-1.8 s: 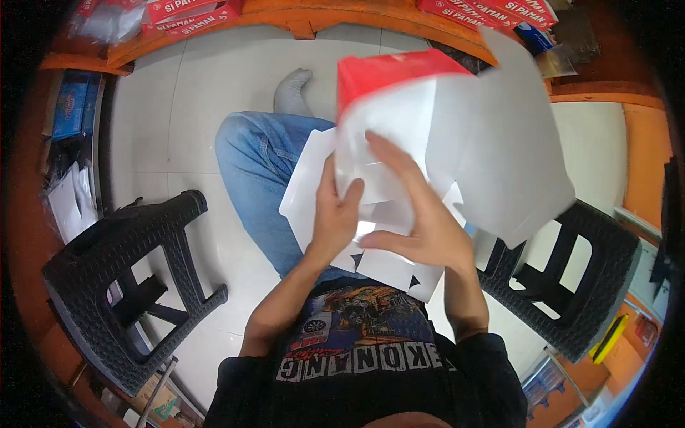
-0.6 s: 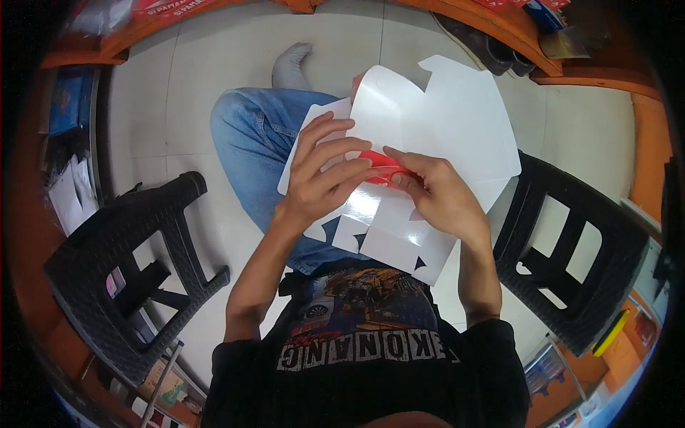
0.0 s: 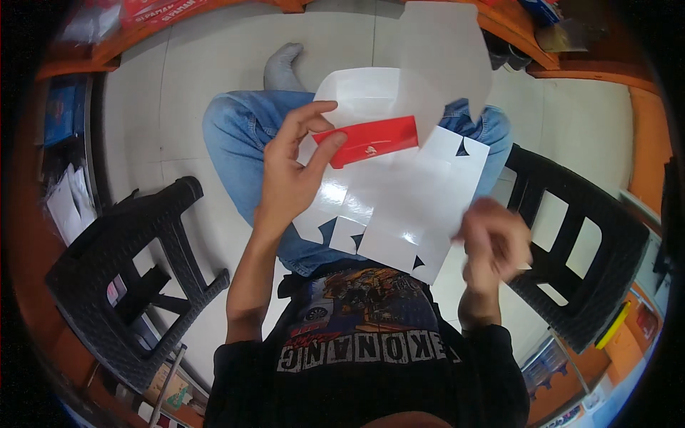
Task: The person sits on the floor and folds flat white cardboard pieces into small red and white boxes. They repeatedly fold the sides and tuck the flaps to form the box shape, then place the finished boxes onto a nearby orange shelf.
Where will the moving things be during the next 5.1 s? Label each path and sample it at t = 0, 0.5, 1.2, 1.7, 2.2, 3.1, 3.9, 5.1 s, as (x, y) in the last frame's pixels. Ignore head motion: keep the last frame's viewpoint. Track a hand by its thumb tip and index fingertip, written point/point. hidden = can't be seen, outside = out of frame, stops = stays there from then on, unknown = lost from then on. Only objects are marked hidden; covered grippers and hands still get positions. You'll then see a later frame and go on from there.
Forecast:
red and white cardboard food box: (391, 102) (389, 108) (368, 112) (414, 48) hidden hidden hidden hidden
red and white cardboard food box: (391, 203) (391, 203) (391, 203) (391, 203) (391, 203) (382, 172) (365, 177) (414, 172)
left hand: (342, 136)/(339, 123) (351, 157)/(347, 150) (352, 157)/(349, 151) (457, 185)/(474, 159) (379, 259)/(396, 221) (380, 259)/(385, 242) (401, 283)/(404, 255) (398, 215)/(414, 205)
right hand: (459, 216)/(463, 196) (395, 126)/(399, 113) (373, 149)/(360, 145) (403, 158)/(469, 102) unknown

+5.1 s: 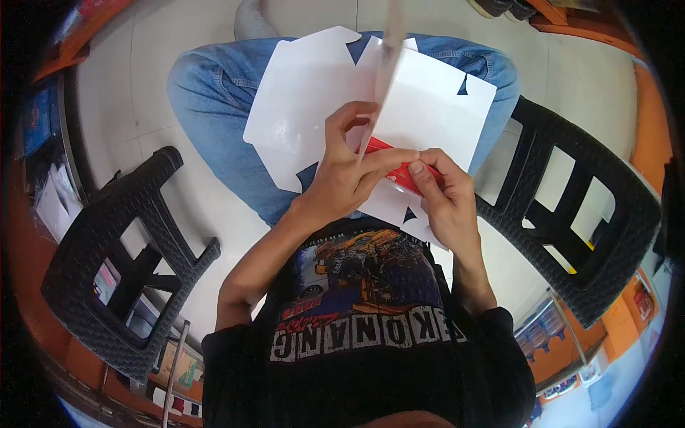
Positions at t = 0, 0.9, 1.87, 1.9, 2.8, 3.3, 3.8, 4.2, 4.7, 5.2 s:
red and white cardboard food box: (407, 112) (408, 109) (484, 97) (487, 91) (399, 43) (385, 59) (416, 53) (418, 55) (379, 34) (358, 43)
left hand: (391, 166)/(409, 155) (397, 133)/(394, 121) (447, 216)/(452, 127) (445, 222)/(443, 124) (378, 129)/(365, 87) (345, 131)/(312, 63) (363, 109)/(374, 99) (379, 111)/(378, 107) (331, 76)/(319, 67) (351, 96)/(350, 92)
right hand: (413, 164)/(406, 163) (441, 150)/(447, 132) (471, 181)/(489, 172) (484, 180)/(502, 171) (346, 161)/(343, 77) (407, 122)/(396, 110) (403, 116)/(393, 100) (406, 127)/(397, 113) (455, 101)/(458, 71) (379, 71)/(374, 52)

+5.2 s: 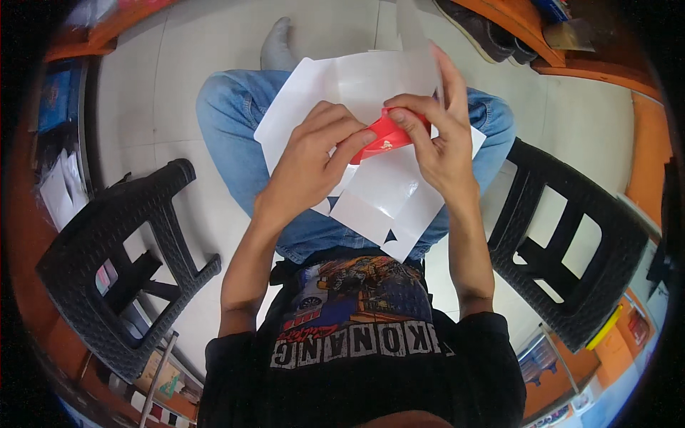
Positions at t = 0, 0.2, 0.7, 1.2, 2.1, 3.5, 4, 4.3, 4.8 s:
red and white cardboard food box: (385, 96) (384, 100) (488, 59) hidden hidden hidden hidden hidden hidden
red and white cardboard food box: (375, 187) (375, 187) (375, 187) (375, 187) (375, 187) (369, 120) (410, 135) (410, 139) (408, 141)
left hand: (368, 137)/(368, 133) (370, 138)/(370, 131) (371, 163)/(355, 100) (368, 237)/(378, 217) (352, 213)/(362, 206) (379, 230)/(381, 191) (376, 175)/(384, 158) (381, 178)/(388, 171) (390, 181)/(398, 175)
right hand: (395, 117)/(393, 99) (385, 138)/(379, 112) (463, 136)/(519, 104) unknown

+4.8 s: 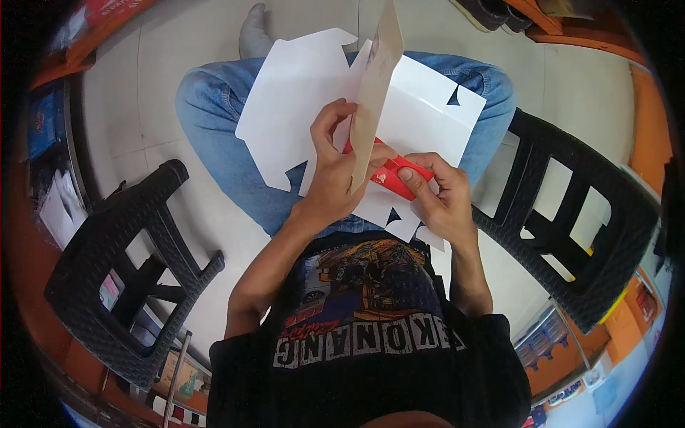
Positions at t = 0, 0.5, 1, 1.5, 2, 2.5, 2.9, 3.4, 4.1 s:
red and white cardboard food box: (398, 118) (397, 117) (392, 119) (391, 114) (405, 108) (512, 85) (566, 122) (430, 78) (402, 86)
left hand: (383, 161)/(391, 154) (374, 161)/(396, 143) (372, 160)/(378, 150) (374, 146)/(375, 141) (386, 151)/(391, 144) (398, 187)/(396, 129) (416, 203)/(398, 121) (337, 121)/(336, 107) (329, 149)/(347, 119)
right hand: (402, 173)/(401, 166) (400, 172)/(397, 164) (420, 194)/(418, 165) (437, 162)/(439, 156) (403, 166)/(405, 145) (514, 167)/(515, 160) (559, 186)/(566, 143) (364, 178)/(344, 107) (391, 138)/(385, 130)

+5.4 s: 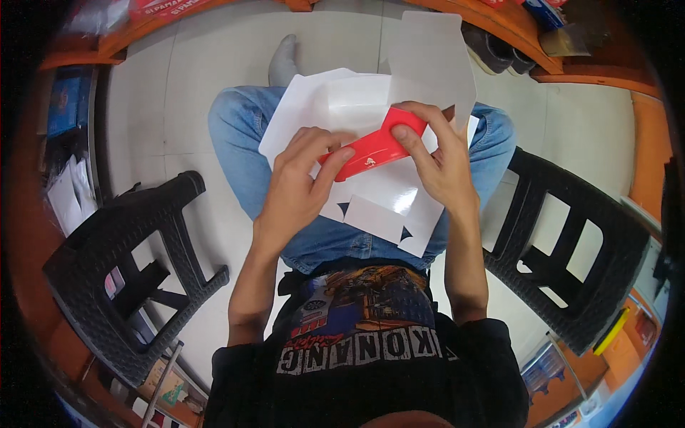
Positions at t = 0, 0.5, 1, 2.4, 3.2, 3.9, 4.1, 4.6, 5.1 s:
red and white cardboard food box: (385, 112) (360, 116) (404, 71) hidden hidden hidden hidden hidden hidden
red and white cardboard food box: (375, 198) (375, 198) (375, 198) (340, 145) (344, 119) (357, 126) (351, 117) (376, 107) (400, 111)
left hand: (347, 154)/(345, 146) (347, 158)/(347, 154) (343, 149)/(316, 94) (267, 167)/(251, 141) (323, 157)/(330, 137) (346, 161)/(349, 157) (329, 153)/(328, 153) (362, 157)/(362, 157) (381, 158)/(381, 149)
right hand: (396, 133)/(399, 111) (360, 161)/(353, 137) (402, 156)/(422, 118) (397, 233)/(379, 201) (374, 173)/(367, 167) (364, 173)/(363, 168) (394, 182)/(394, 154) (418, 153)/(416, 145) (395, 170)/(394, 151)

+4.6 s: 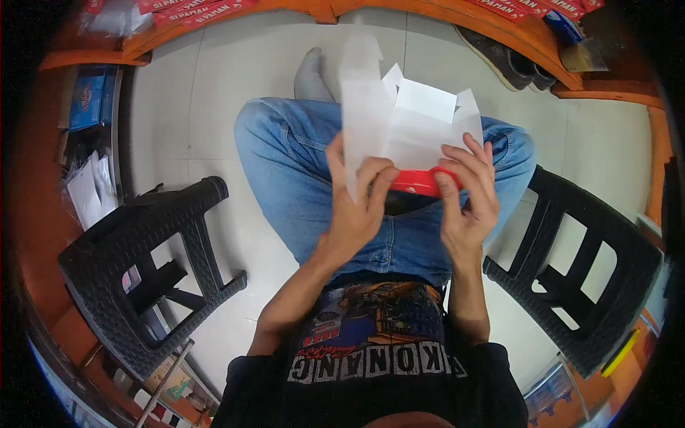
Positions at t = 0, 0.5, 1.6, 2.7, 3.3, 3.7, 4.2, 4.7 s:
red and white cardboard food box: (401, 128) (423, 133) (431, 138) (415, 138) (387, 185) (420, 188) (402, 147) (261, 156)
left hand: (386, 175)/(386, 174) (405, 177)/(404, 168) (357, 176)/(351, 147) (375, 170)/(374, 158) (376, 208)/(376, 199) (420, 238)/(415, 199) (267, 196)/(299, 116) (184, 191)/(206, 158)
right hand: (440, 173)/(439, 165) (417, 189)/(417, 170) (416, 196)/(409, 182) (472, 221)/(481, 196) (396, 192)/(388, 179) (403, 218)/(437, 183) (410, 252)/(431, 217) (377, 79)/(367, 41)

